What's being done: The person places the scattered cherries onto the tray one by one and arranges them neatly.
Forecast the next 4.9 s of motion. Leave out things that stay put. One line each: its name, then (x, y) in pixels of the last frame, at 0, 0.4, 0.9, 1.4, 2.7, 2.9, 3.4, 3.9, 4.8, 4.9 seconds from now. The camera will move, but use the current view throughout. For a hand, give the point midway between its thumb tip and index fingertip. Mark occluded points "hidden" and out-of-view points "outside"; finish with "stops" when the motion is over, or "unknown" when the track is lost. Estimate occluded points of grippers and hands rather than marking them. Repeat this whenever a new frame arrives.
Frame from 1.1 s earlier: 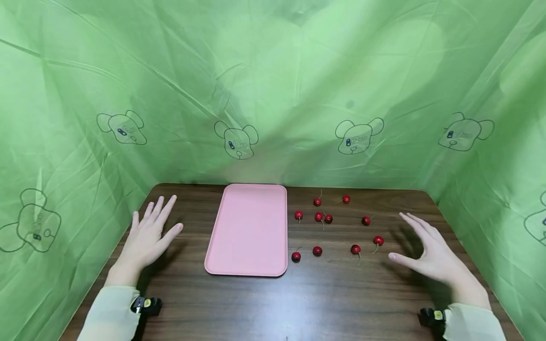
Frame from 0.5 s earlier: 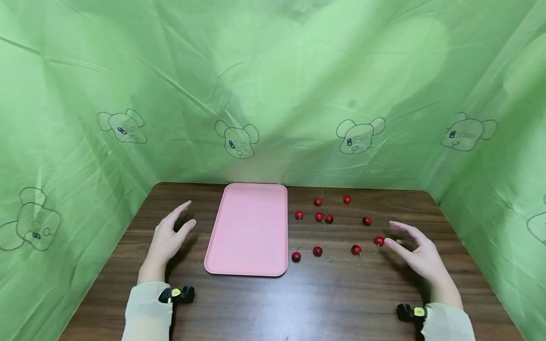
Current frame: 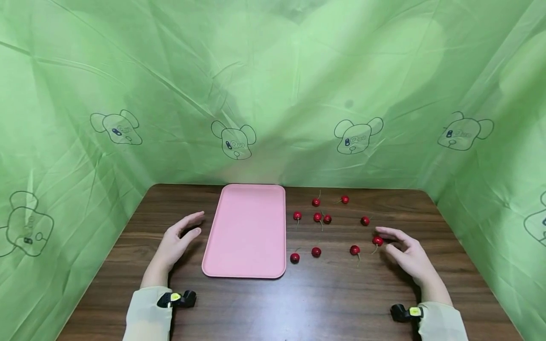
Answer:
red cherry: (377, 242) (377, 242) (377, 242) (377, 243) (376, 242) (376, 242) (376, 242) (376, 242) (374, 233) (368, 230)
left hand: (197, 222) (200, 223) (208, 227) (211, 229) (216, 231) stops
right hand: (382, 239) (380, 239) (378, 241) (377, 243) (376, 242) (377, 242) (377, 244) (377, 245) (372, 236) (366, 232)

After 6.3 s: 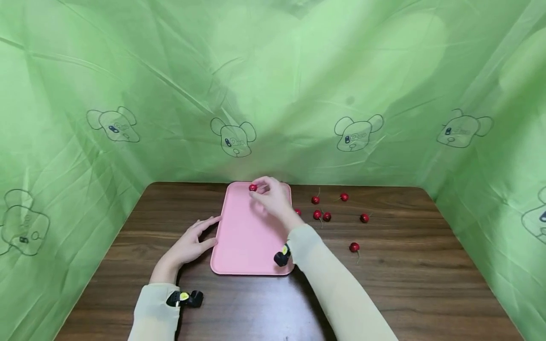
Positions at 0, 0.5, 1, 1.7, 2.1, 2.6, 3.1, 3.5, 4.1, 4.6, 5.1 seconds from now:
red cherry: (253, 188) (234, 200) (232, 205) stops
right hand: (249, 190) (231, 202) (227, 205) (229, 203) (233, 200) (260, 200) (327, 197) (371, 198) (370, 211) (367, 216) (366, 217)

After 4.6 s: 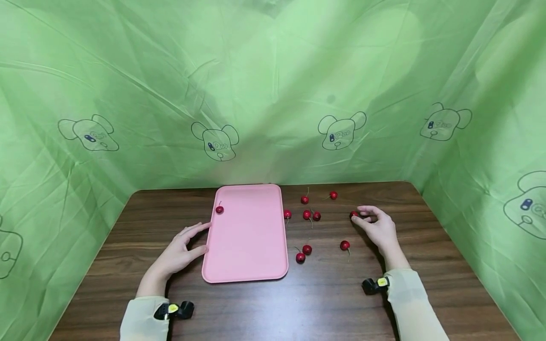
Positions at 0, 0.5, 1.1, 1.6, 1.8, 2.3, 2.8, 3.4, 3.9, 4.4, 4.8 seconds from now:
red cherry: (353, 215) (354, 215) (353, 216) (354, 216) (353, 216) (354, 217) (354, 216) (355, 215) (355, 214) (354, 208) (335, 197)
right hand: (356, 213) (355, 215) (353, 217) (353, 217) (353, 217) (354, 217) (354, 218) (355, 217) (355, 215) (353, 209) (334, 198)

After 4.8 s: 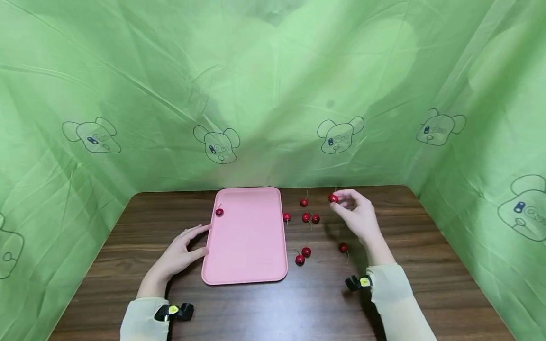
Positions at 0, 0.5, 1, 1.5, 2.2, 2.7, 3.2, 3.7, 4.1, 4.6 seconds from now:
red cherry: (334, 199) (297, 190) (267, 188) (243, 197) (235, 210) stops
right hand: (333, 200) (293, 191) (263, 189) (240, 199) (232, 212) (234, 212) (233, 212) (233, 212) (241, 202) (264, 190)

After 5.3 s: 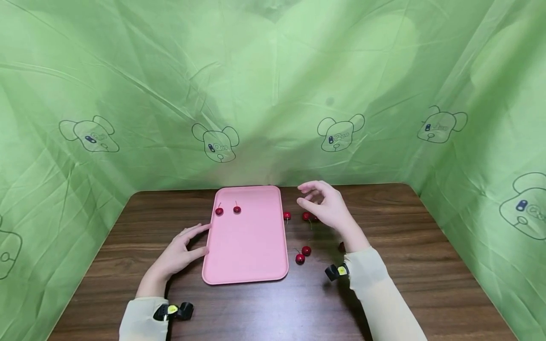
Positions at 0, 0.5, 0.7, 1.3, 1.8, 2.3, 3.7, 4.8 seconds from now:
red cherry: (342, 247) (342, 247) (342, 247) (342, 247) (342, 247) (342, 247) (343, 234) (343, 237)
right hand: (298, 195) (321, 203) (328, 206) (334, 228) (339, 236) (337, 244) (341, 230) (342, 240)

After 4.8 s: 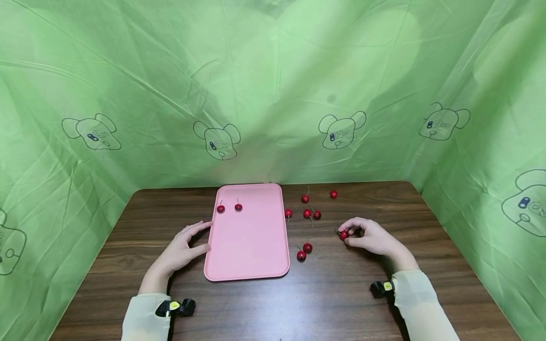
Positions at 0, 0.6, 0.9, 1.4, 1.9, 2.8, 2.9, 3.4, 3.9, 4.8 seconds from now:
red cherry: (344, 235) (341, 230) (340, 223) (316, 199) (292, 187) (262, 199) (261, 201) (254, 206) stops
right hand: (343, 238) (340, 233) (339, 225) (314, 202) (290, 188) (259, 201) (257, 203) (251, 207) (251, 207) (263, 201)

